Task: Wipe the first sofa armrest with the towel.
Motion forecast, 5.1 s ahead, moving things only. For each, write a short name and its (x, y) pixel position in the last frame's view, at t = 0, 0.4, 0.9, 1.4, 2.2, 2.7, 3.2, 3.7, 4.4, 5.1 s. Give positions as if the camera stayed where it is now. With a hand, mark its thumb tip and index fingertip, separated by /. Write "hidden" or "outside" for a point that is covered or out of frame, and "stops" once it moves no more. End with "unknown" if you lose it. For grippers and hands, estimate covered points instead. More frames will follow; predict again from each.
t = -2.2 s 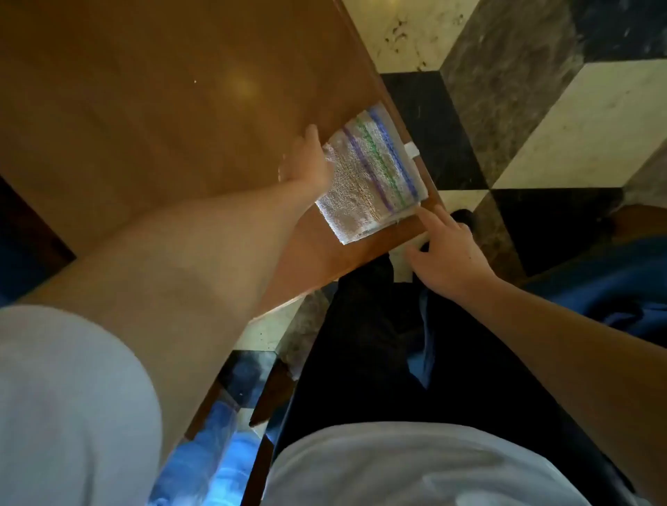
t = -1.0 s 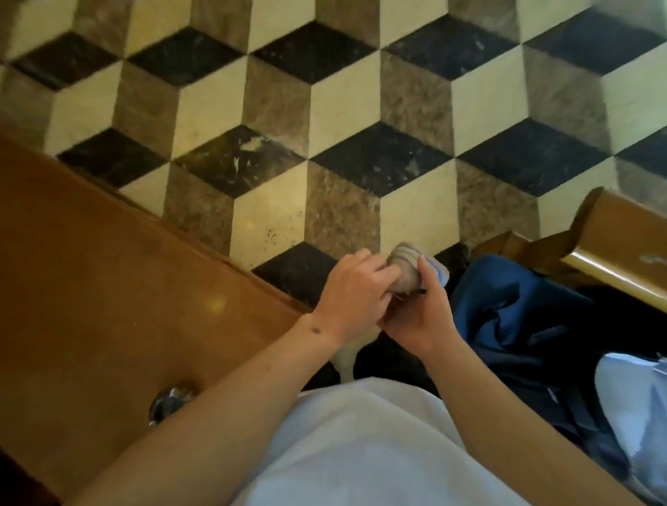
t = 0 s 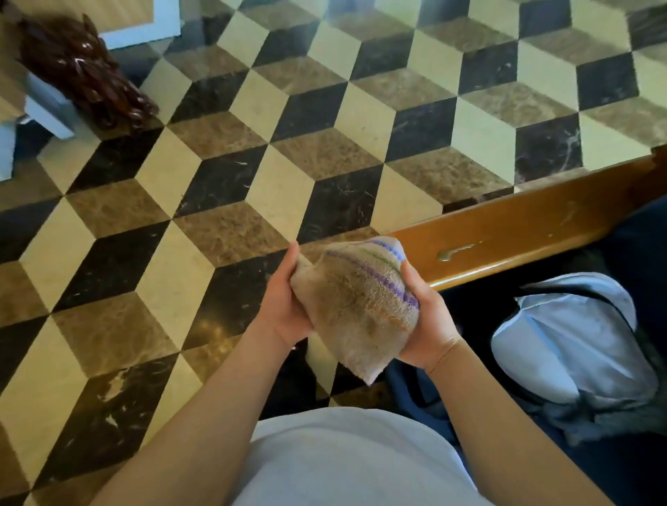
grey striped towel: (357, 303) (314, 238) (398, 226) (422, 242) (387, 232) (375, 240) (424, 241) (416, 262) (416, 246) (413, 249)
left hand: (298, 239)/(345, 254) (295, 201)/(308, 209) (386, 201)/(377, 215) (414, 219)/(408, 219) (422, 184)/(441, 203) (479, 192)/(497, 211) (496, 224)/(508, 242) (492, 226)/(508, 243) stops
right hand: (394, 262)/(362, 262) (350, 210)/(339, 220) (411, 220)/(406, 222) (429, 238)/(418, 237) (392, 235)/(369, 240) (383, 235)/(368, 243) (427, 241)/(429, 231) (428, 255)/(427, 278) (426, 232)/(427, 244) (443, 260)/(419, 269)

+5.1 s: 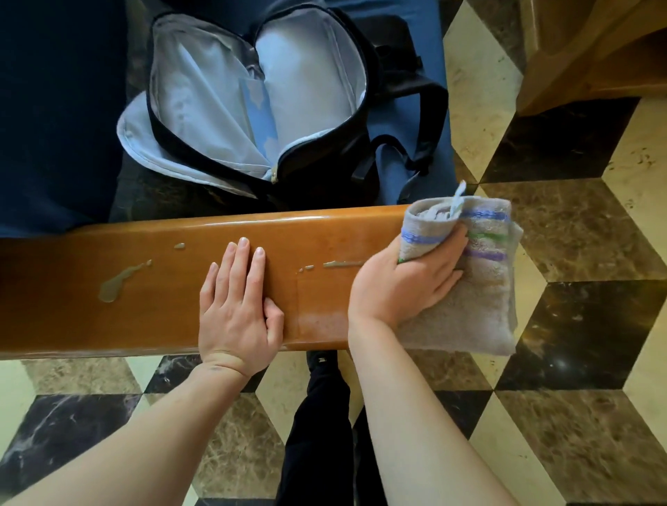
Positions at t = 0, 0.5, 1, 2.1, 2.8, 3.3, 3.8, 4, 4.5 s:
grey striped towel: (464, 271) (417, 271) (464, 280) (455, 265) (337, 281) (450, 239) (346, 276) (389, 293) (399, 279)
right hand: (409, 233)/(460, 228) (402, 297)/(405, 282) (428, 271)/(449, 256) (450, 261)/(455, 244) (321, 324)/(323, 324) (461, 243)/(472, 264) (319, 329)/(312, 289) (370, 350)/(364, 301) (336, 294)/(379, 251)

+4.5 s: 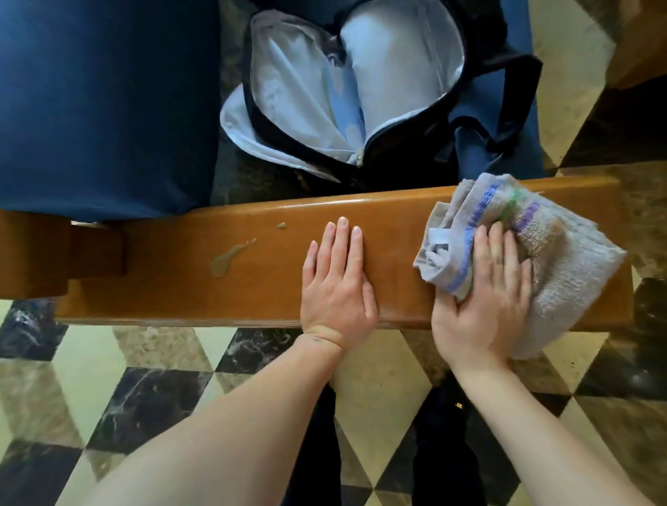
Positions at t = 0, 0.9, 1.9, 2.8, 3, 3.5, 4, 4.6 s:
grey striped towel: (516, 256) (303, 232) (292, 253) (321, 245) (336, 253) (248, 250) (310, 243) (300, 258)
left hand: (363, 277)/(350, 229) (165, 277)/(151, 250) (176, 269)/(170, 234) (171, 269)/(166, 234) (173, 269)/(166, 235) (166, 272)/(161, 235) (163, 272)/(163, 239) (153, 269)/(155, 238)
right hand: (444, 271)/(488, 228) (280, 250)/(285, 224) (247, 248)/(279, 220) (326, 256)/(327, 266) (313, 238)/(329, 228) (212, 284)/(222, 244) (322, 257)/(327, 277) (248, 246)/(290, 221)

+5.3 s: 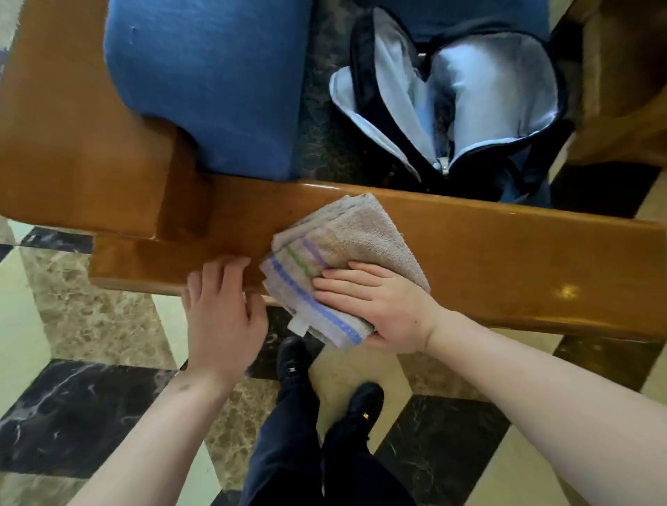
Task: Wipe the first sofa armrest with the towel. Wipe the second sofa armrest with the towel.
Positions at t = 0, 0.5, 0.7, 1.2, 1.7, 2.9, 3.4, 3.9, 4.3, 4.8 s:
grey striped towel: (342, 266) (657, 261) (649, 348) (538, 249) (300, 245) (550, 301) (294, 386) hidden hidden hidden
left hand: (249, 293)/(245, 266) (407, 277)/(399, 238) (419, 278)/(417, 233) (414, 279)/(411, 237) (214, 259)/(224, 254) (461, 407)/(420, 361) unknown
right hand: (344, 325)/(321, 285) (614, 277)/(630, 249) outside/(652, 316) (486, 258)/(509, 226) (299, 300)/(283, 282) (513, 306)/(506, 298) unknown

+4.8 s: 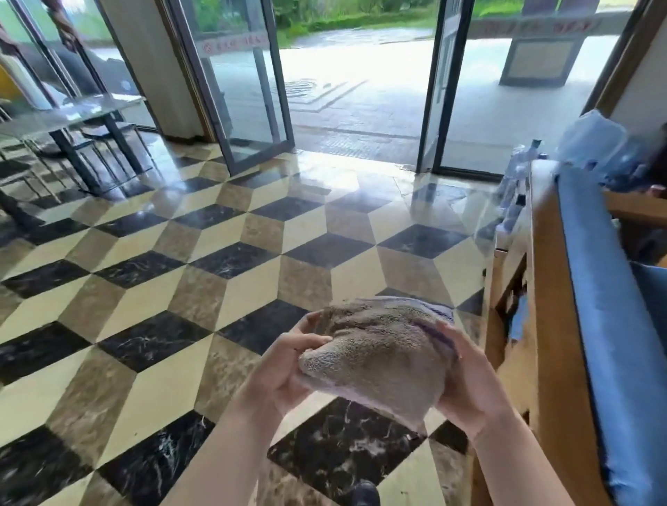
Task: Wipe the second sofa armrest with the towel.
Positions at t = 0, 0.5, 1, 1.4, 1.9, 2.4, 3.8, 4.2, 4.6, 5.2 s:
grey striped towel: (379, 355) (360, 223) (373, 155) (407, 134) (446, 108) (488, 110) (583, 160) (596, 180) (598, 190) (630, 199)
left hand: (336, 359)/(338, 318) (338, 211)/(345, 204) (354, 156)/(361, 170) (392, 132)/(397, 139) (434, 104)/(436, 106) (478, 104)/(483, 109) (594, 152)/(597, 151) (614, 176)/(614, 178) (663, 183)/(655, 190) outside
right hand: (431, 324)/(407, 321) (390, 211)/(383, 203) (392, 145)/(386, 147) (424, 125)/(418, 128) (461, 107)/(455, 109) (502, 112)/(499, 114) (579, 164)/(579, 167) (591, 185)/(590, 186) (609, 191)/(598, 197) (652, 202)/(630, 211)

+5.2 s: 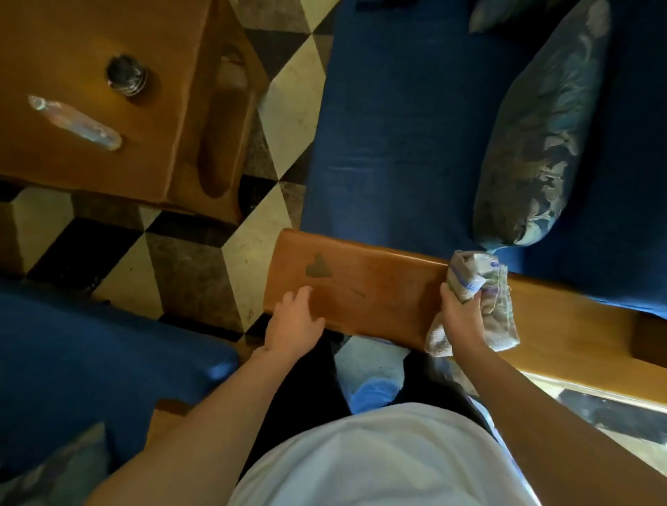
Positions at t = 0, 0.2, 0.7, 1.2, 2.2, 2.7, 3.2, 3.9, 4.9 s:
grey striped towel: (477, 300) (461, 297) (429, 294) (387, 302) (392, 287) (357, 244) (344, 240) (335, 249) (325, 264)
left hand: (321, 315)/(307, 287) (304, 311)/(284, 257) (308, 314)/(281, 241) (307, 314)/(284, 241) (306, 314)/(285, 237) (307, 314)/(284, 240) (308, 315)/(284, 240) (306, 315)/(285, 240) (286, 306)/(283, 238)
right hand: (447, 282)/(470, 277) (422, 286)/(455, 277) (385, 291)/(417, 275) (364, 340)/(362, 305) (345, 279)/(379, 265) (353, 241)/(347, 245) (339, 232)/(336, 242) (320, 243)/(320, 248) (300, 279)/(302, 270)

